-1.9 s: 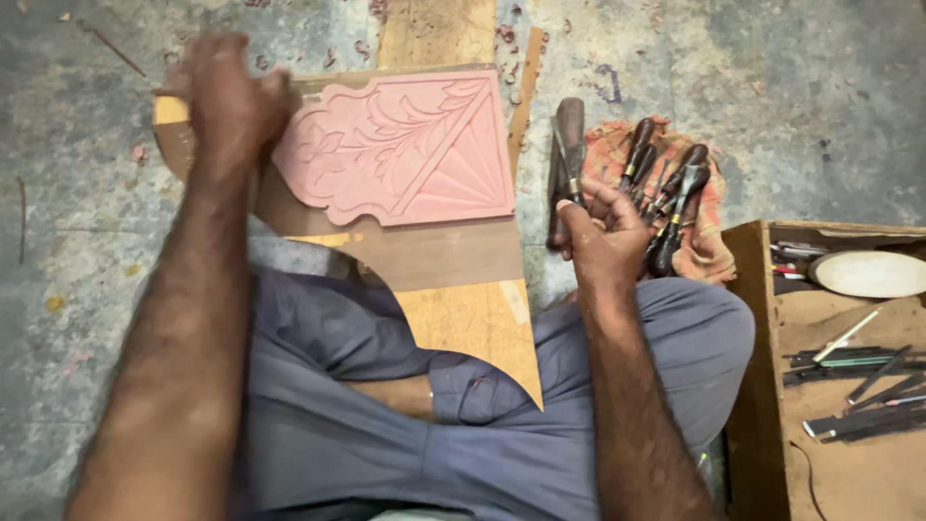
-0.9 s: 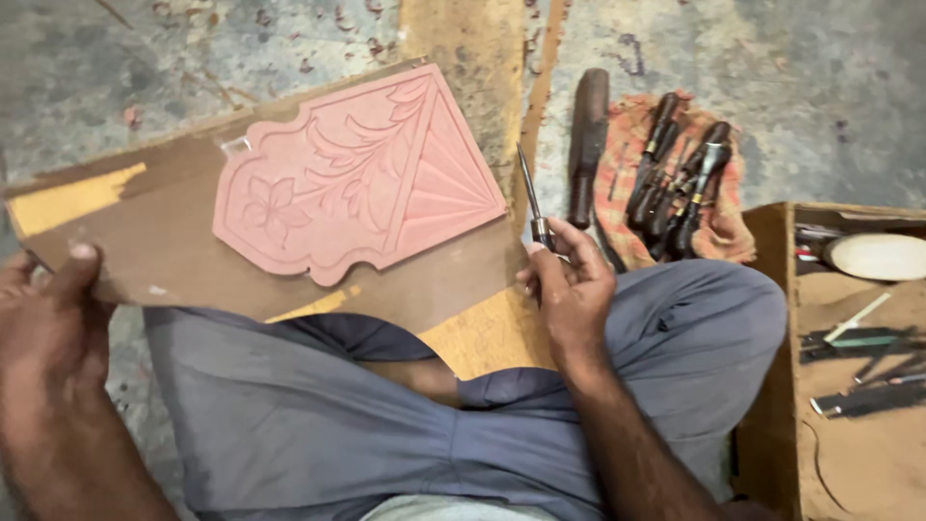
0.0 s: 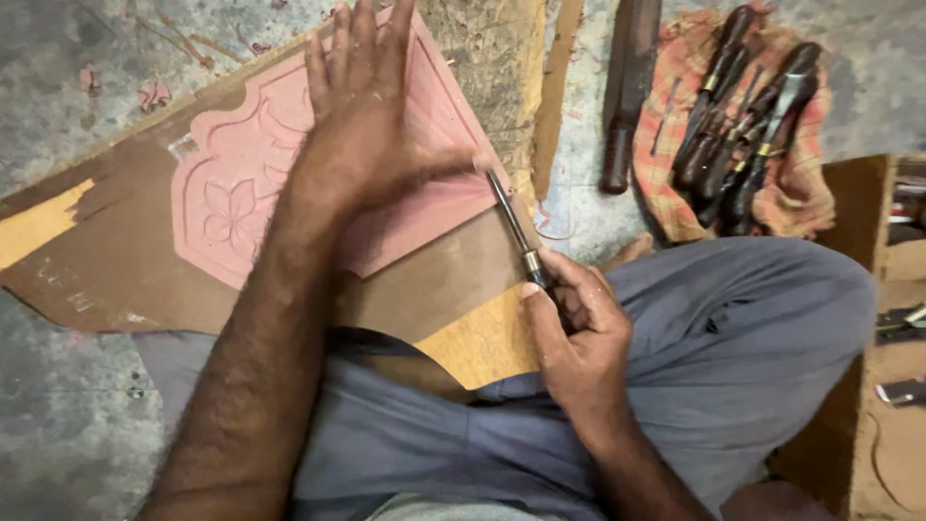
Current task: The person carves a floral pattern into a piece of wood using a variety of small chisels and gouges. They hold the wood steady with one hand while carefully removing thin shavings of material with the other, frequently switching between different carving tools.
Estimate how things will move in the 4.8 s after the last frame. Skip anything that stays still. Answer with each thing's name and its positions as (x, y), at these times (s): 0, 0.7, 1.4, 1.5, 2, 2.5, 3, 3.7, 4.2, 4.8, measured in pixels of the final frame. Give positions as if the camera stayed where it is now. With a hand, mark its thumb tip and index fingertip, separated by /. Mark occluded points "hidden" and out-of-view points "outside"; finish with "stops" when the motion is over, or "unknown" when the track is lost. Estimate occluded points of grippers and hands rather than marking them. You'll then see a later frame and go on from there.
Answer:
dark-handled carving chisel: (531, 260) (537, 274) (522, 247) (522, 247) (533, 264) (524, 249) (520, 243) (531, 202) (523, 247) (512, 234)
left hand: (476, 166)/outside (490, 210)/(409, 18) (483, 196)/(411, 11) (484, 201)/(409, 12) (486, 207)/(406, 18) (476, 192)/(406, 14) (480, 206)/(395, 14) (480, 184)/(396, 8) (482, 192)/(401, 3) (479, 181)/outside
right hand: (532, 290)/(543, 253) (540, 306)/(546, 265) (520, 277)/(527, 241) (522, 277)/(529, 240) (534, 294)/(538, 259) (524, 276)/(527, 241) (520, 269)/(525, 234) (532, 231)/(538, 195) (529, 268)/(530, 239) (517, 256)/(519, 227)

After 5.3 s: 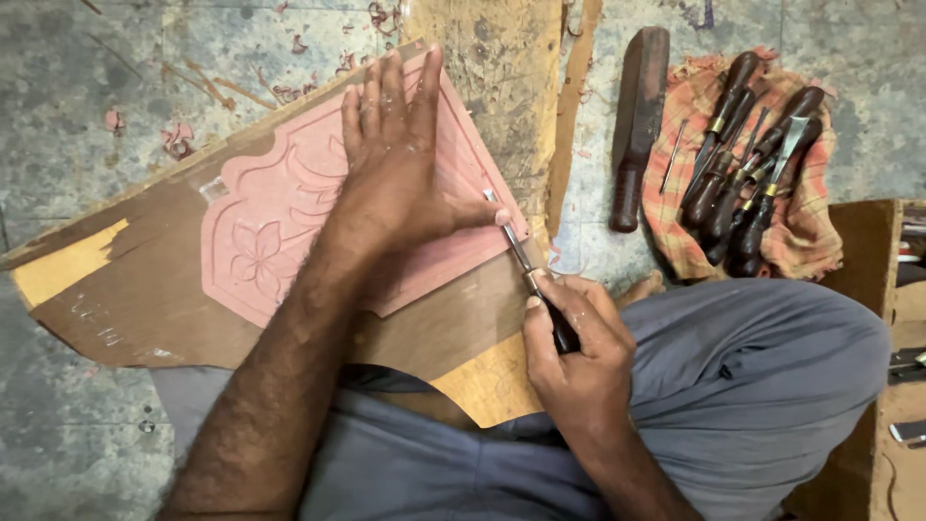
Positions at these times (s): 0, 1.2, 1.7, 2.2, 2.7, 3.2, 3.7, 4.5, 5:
dark-handled carving chisel: (532, 278) (542, 280) (543, 271) (516, 240) (548, 219) (527, 268) (518, 258) (496, 223) (512, 230)
left hand: (492, 222)/(424, 48) (499, 226)/(421, 47) (496, 215)/(416, 43) (485, 185)/(414, 41) (481, 173)/(401, 22) (502, 218)/(427, 33) (495, 211)/(425, 31) (481, 171)/(413, 28) (490, 183)/(413, 29)
right hand: (536, 301)/(541, 273) (550, 300)/(549, 276) (551, 289)/(548, 265) (520, 261)/(523, 235) (553, 242)/(562, 213) (528, 290)/(533, 265) (519, 283)/(524, 257) (498, 245)/(502, 218) (516, 252)/(520, 223)

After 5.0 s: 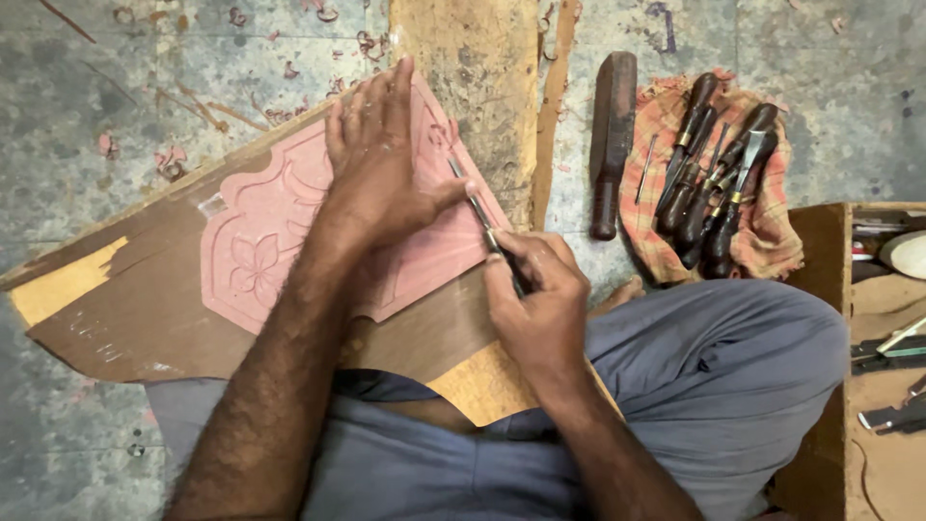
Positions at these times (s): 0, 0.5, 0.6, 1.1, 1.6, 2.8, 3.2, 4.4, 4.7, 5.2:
dark-handled carving chisel: (492, 237) (542, 180) (541, 188) (515, 257) (508, 253) (485, 215) (487, 213) (490, 180) (523, 190) (515, 246)
left hand: (471, 197)/(394, 61) (435, 145)/(388, 42) (402, 88)/(382, 33) (486, 213)/(404, 54) (478, 210)/(399, 55) (459, 171)/(381, 35) (459, 170)/(382, 28) (403, 109)/(361, 25) (414, 126)/(362, 13) (415, 93)/(370, 26)
right hand: (497, 257)/(499, 230) (541, 214)/(553, 177) (543, 221)/(554, 184) (515, 284)/(526, 255) (512, 283)/(518, 256) (488, 243)/(497, 216) (490, 240)/(498, 214) (494, 207)/(502, 184) (525, 217)/(539, 193) (520, 271)/(528, 244)

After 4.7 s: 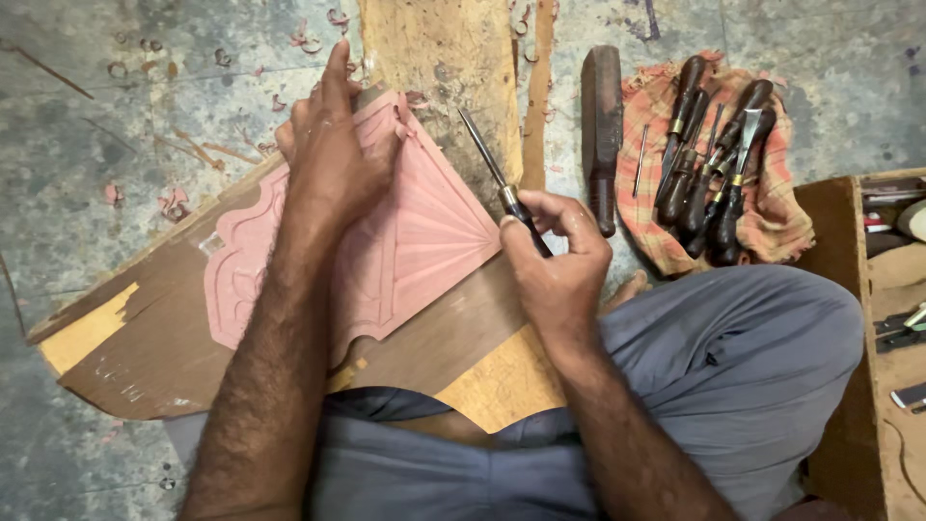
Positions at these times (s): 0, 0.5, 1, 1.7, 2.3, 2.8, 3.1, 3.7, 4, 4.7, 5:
dark-handled carving chisel: (508, 195) (505, 252) (494, 239) (473, 221) (460, 212) (459, 202) (526, 149) (485, 199) (480, 194) (468, 183) (502, 147)
left hand: (397, 142)/(335, 40) (395, 111)/(347, 51) (463, 201)/(369, 57) (445, 180)/(354, 58) (438, 169)/(348, 57) (439, 165)/(344, 47) (434, 152)/(394, 87) (428, 144)/(352, 64) (457, 168)/(368, 73) (446, 156)/(363, 79) (410, 137)/(364, 74)
right hand: (512, 222)/(524, 197) (512, 277)/(517, 249) (501, 261)/(504, 233) (479, 245)/(484, 215) (467, 236)/(472, 208) (466, 218)/(470, 198) (547, 172)/(543, 151) (507, 225)/(499, 195) (502, 216)/(495, 189) (487, 199)/(482, 180) (525, 174)/(522, 148)

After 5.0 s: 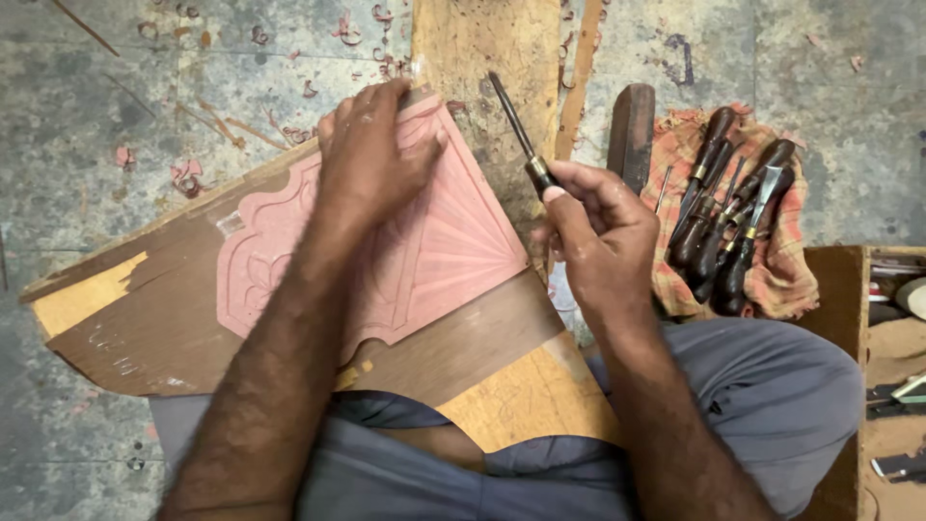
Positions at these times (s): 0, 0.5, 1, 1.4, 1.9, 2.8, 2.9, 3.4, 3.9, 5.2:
pink carved wooden panel: (372, 233) (372, 233) (367, 236) (370, 237) (368, 236) (371, 233) (374, 228) (375, 241) (368, 280) (400, 282)
brown and yellow backing board: (347, 324) (347, 324) (347, 324) (347, 324) (347, 324) (347, 324) (347, 324) (348, 340) (355, 389) (378, 372)
dark-handled carving chisel: (535, 168) (508, 212) (497, 202) (493, 189) (502, 202) (531, 141) (546, 143) (580, 203) (480, 296) (385, 226)
left hand: (439, 146)/(402, 78) (453, 176)/(407, 82) (472, 174)/(405, 83) (464, 158)/(398, 84) (472, 177)/(403, 82) (465, 154)/(405, 77) (440, 122)/(408, 84) (459, 199)/(393, 86) (389, 132)/(376, 144) (415, 189)/(414, 146)
right hand: (555, 197)/(554, 171) (528, 232)/(521, 209) (516, 218)/(509, 201) (513, 207)/(510, 192) (520, 226)/(513, 202) (549, 172)/(546, 149) (564, 174)/(561, 152) (588, 229)/(577, 192) (476, 288)/(471, 261) (393, 199)/(386, 191)

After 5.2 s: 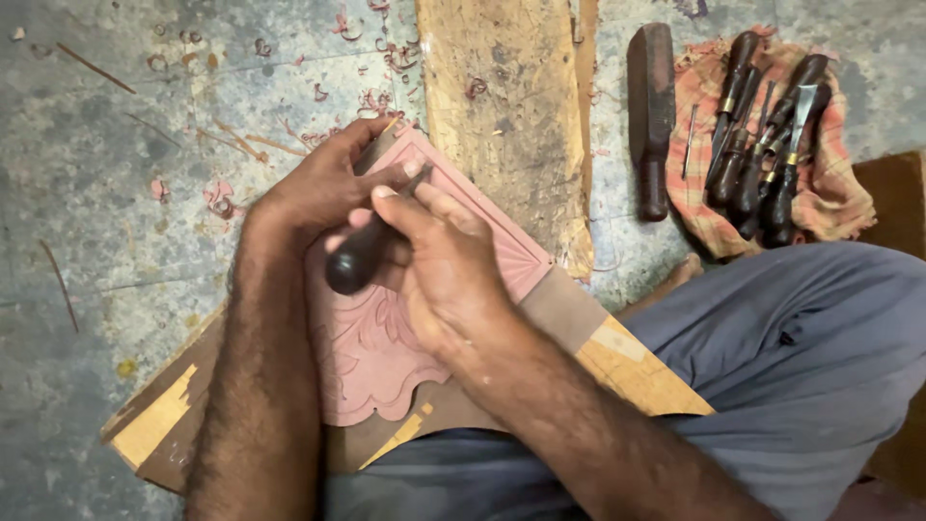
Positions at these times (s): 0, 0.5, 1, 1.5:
brown and yellow backing board: (405, 376) (417, 376) (419, 383) (430, 375)
dark-handled carving chisel: (383, 224) (385, 234) (391, 225) (360, 174)
right hand: (386, 195)/(378, 185) (376, 215)/(381, 194) (397, 198)/(385, 196) (371, 137)/(364, 145)

